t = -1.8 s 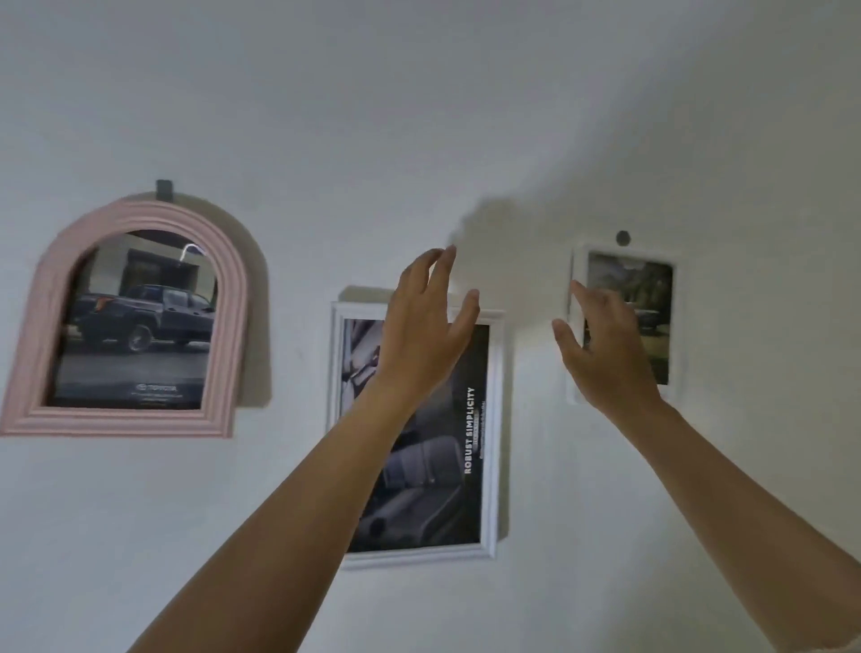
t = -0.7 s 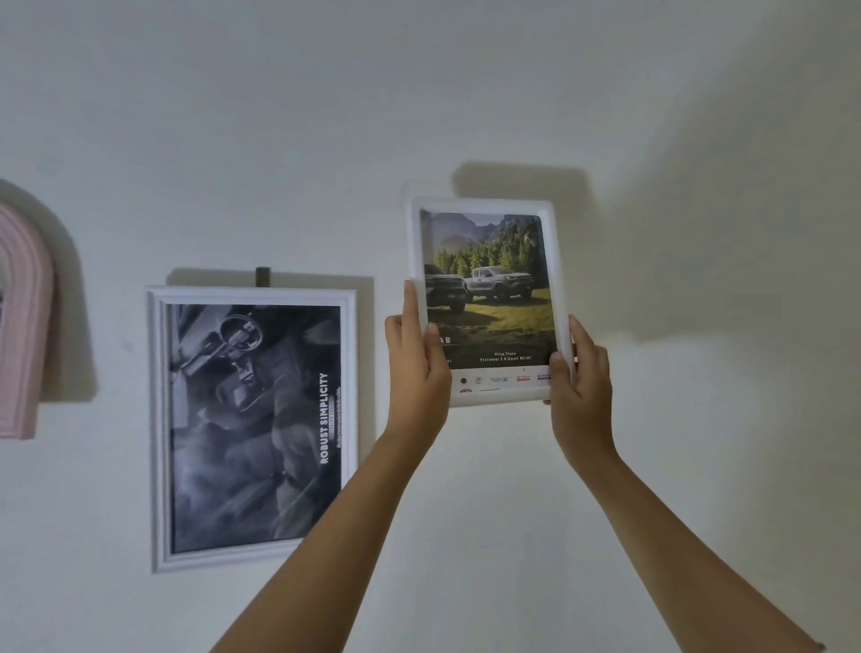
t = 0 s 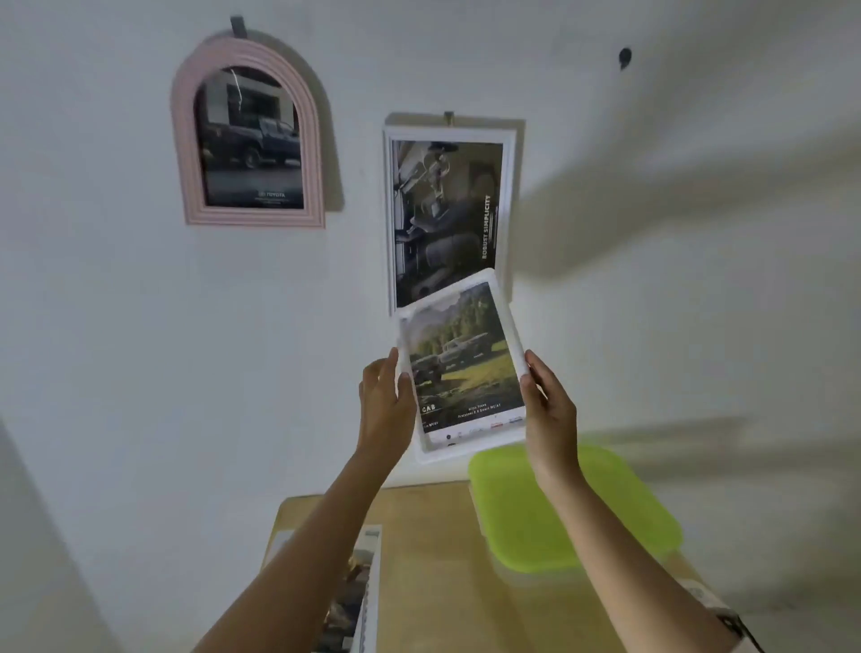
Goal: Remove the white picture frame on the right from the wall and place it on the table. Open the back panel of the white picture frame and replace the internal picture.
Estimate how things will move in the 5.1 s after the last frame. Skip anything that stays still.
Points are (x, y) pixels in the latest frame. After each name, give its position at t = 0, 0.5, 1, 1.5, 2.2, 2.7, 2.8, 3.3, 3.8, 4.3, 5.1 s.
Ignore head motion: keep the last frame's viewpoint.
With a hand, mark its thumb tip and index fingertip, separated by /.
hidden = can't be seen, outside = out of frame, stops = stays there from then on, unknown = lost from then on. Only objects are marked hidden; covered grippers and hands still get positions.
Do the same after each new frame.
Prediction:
small white picture frame: (464, 365) (424, 512) (413, 594) outside outside outside outside outside outside outside outside
brown backing board: hidden hidden (413, 594) outside outside outside outside outside outside outside outside
forest truck print with specification table on back: (464, 365) hidden hidden hidden hidden hidden hidden hidden hidden hidden outside
left hand: (405, 372)/(396, 345) (427, 474)/(382, 444) (359, 524)/(354, 497) (382, 646)/(368, 603) outside/(364, 622) outside outside outside outside outside outside
right hand: (524, 377)/(525, 353) (458, 565)/(451, 527) (475, 583)/(479, 549) outside/(479, 639) outside/(477, 638) (450, 611)/(457, 584) (449, 613)/(457, 586) (439, 612)/(456, 584) (440, 630)/(459, 583) outside/(466, 616) outside

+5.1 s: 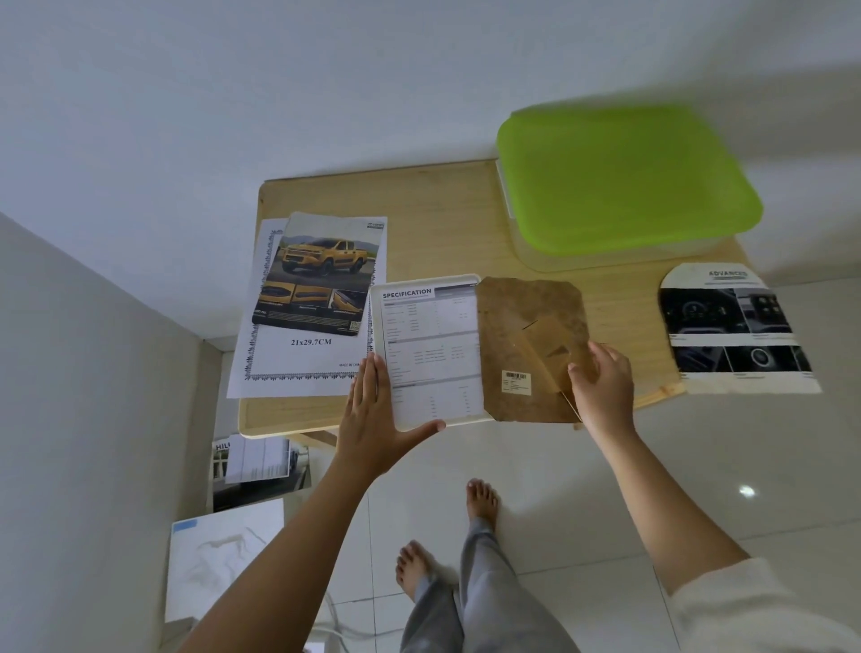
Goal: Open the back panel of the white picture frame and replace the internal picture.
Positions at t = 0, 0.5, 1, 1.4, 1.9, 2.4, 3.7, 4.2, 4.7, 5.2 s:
brown backing board: (535, 350) (557, 349) (573, 352) stops
forest truck print with specification table on back: (433, 354) (433, 354) (433, 354) (433, 354) (437, 352) (438, 355) (439, 354) (437, 353) (453, 317) (641, 329)
left hand: (442, 423)/(375, 352) (442, 423)/(374, 353) (444, 423)/(373, 353) (444, 421)/(375, 353) (444, 418)/(373, 352) (444, 419)/(375, 353) (443, 419)/(373, 354) (437, 411)/(372, 351) (438, 350)/(406, 330) (635, 361)/(615, 311)
right hand: (576, 360)/(593, 339) (501, 376)/(534, 328) (521, 358)/(548, 318) (442, 314)/(454, 274) (433, 329)/(449, 281) (432, 331)/(458, 275) (459, 343)/(475, 302) (457, 371)/(474, 327) (478, 350)/(497, 292) (706, 357)/(731, 313)

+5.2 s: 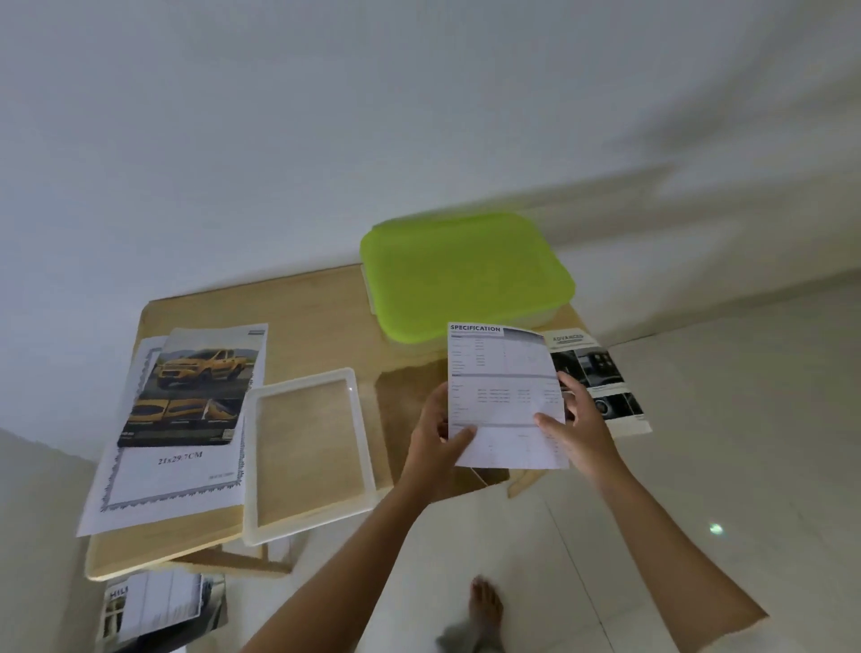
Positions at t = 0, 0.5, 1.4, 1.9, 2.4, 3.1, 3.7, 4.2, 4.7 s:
forest truck print with specification table on back: (504, 396) (572, 392) (585, 385) stops
yellow pickup truck print: (195, 385) (195, 385) (195, 385) (195, 385) (204, 384) (198, 381) (181, 351) (271, 402) (318, 442)
left hand: (474, 430)/(456, 387) (565, 417)/(544, 373) (474, 383)/(466, 371) (197, 426)/(191, 408) (193, 421)/(169, 394) (193, 421)/(170, 399) (160, 340)/(163, 326) (252, 392)/(235, 360) (263, 428)/(266, 403)
right hand: (535, 417)/(552, 375) (620, 397)/(615, 372) (545, 381)/(551, 361) (276, 395)/(284, 368) (211, 376)/(245, 320) (221, 370)/(240, 333) (192, 351)/(203, 313) (290, 381)/(303, 360) (346, 419)/(345, 387)

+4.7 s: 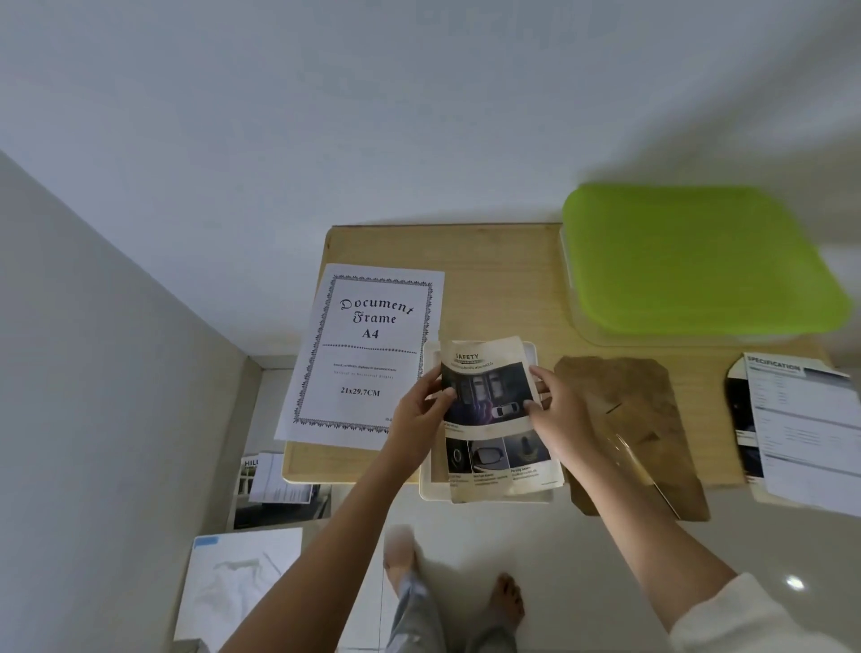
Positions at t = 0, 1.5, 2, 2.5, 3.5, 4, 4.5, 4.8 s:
brown backing board: (628, 435) (628, 435) (618, 436) (617, 444) (640, 447) (493, 418) (482, 414) (483, 414)
left hand: (449, 392)/(450, 365) (437, 391)/(425, 361) (618, 455)/(601, 423) (633, 476)/(600, 432) (651, 473)/(613, 415) (484, 438)/(454, 390) (469, 433)/(444, 388) (469, 431)/(443, 389)
right hand: (527, 403)/(528, 367) (522, 407)/(537, 372) (642, 392)/(657, 357) (649, 402)/(656, 364) (692, 455)/(701, 418) (543, 416)/(546, 381) (527, 411)/(541, 380) (523, 407)/(535, 376)

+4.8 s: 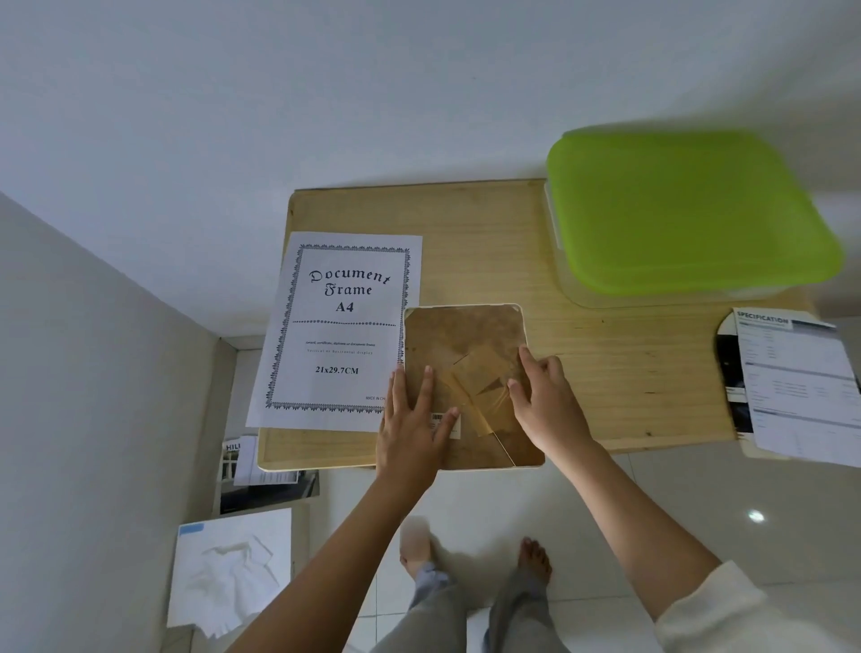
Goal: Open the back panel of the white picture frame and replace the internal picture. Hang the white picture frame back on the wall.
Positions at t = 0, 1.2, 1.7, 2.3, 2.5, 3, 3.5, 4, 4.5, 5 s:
small white picture frame: (470, 386) (471, 387) (468, 384) (468, 385) (466, 388) (463, 385) (462, 383) (467, 365) (522, 247) (681, 139)
yellow pickup truck print: hidden hidden hidden hidden hidden hidden hidden hidden (523, 212) (678, 138)
left hand: (456, 406)/(426, 363) (439, 431)/(404, 380) (440, 433)/(403, 379) (437, 435)/(405, 382) (437, 435)/(405, 382) (437, 438)/(400, 382) (436, 435)/(398, 381) (439, 383)/(410, 348) (513, 184)/(443, 108) (649, 8)/outside
right hand: (512, 377)/(523, 343) (476, 401)/(480, 343) (484, 434)/(481, 353) (461, 412)/(481, 373) (467, 419)/(495, 373) (465, 432)/(487, 372) (500, 407)/(525, 371) (521, 353)/(518, 328) (525, 304)/(517, 258) (813, 95)/(826, 49)

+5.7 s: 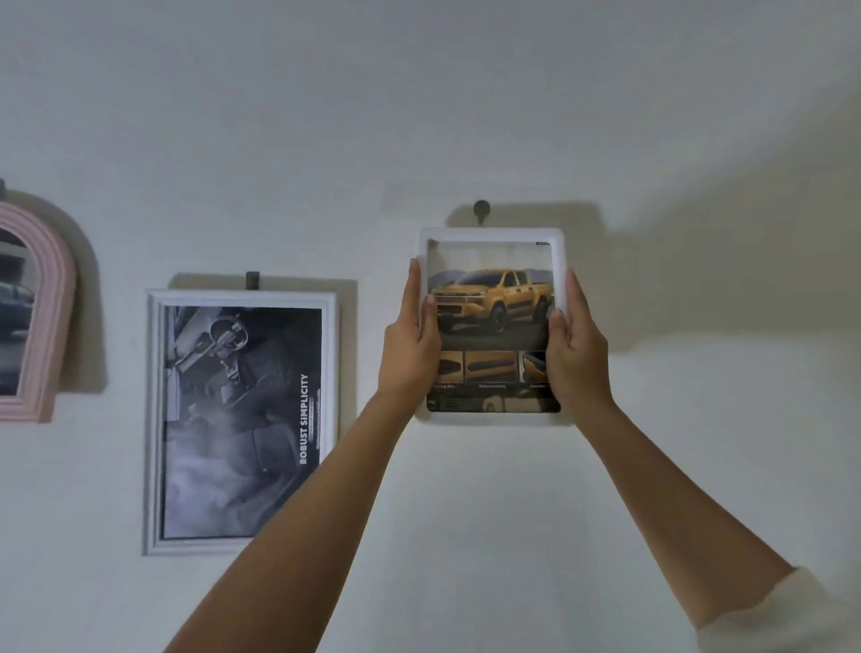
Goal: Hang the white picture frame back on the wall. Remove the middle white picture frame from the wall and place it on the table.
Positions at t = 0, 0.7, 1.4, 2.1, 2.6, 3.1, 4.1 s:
small white picture frame: (492, 326) (484, 307) (485, 304) (486, 301) (509, 290) (509, 290) hidden
yellow pickup truck print: (492, 326) (485, 307) (485, 304) (486, 301) (509, 293) (509, 293) hidden
large white frame with car interior picture: (242, 420) (242, 420) (242, 420) (242, 420) (242, 420) (260, 399) outside
left hand: (431, 291)/(413, 254) (435, 275)/(416, 238) (438, 297)/(417, 255) (435, 306)/(408, 263) (241, 383)/(213, 340) (159, 460)/(145, 422) outside
right hand: (558, 308)/(573, 268) (547, 292)/(559, 254) (548, 310)/(569, 273) (552, 315)/(566, 284) (382, 412)/(392, 377) (328, 477)/(344, 435) outside

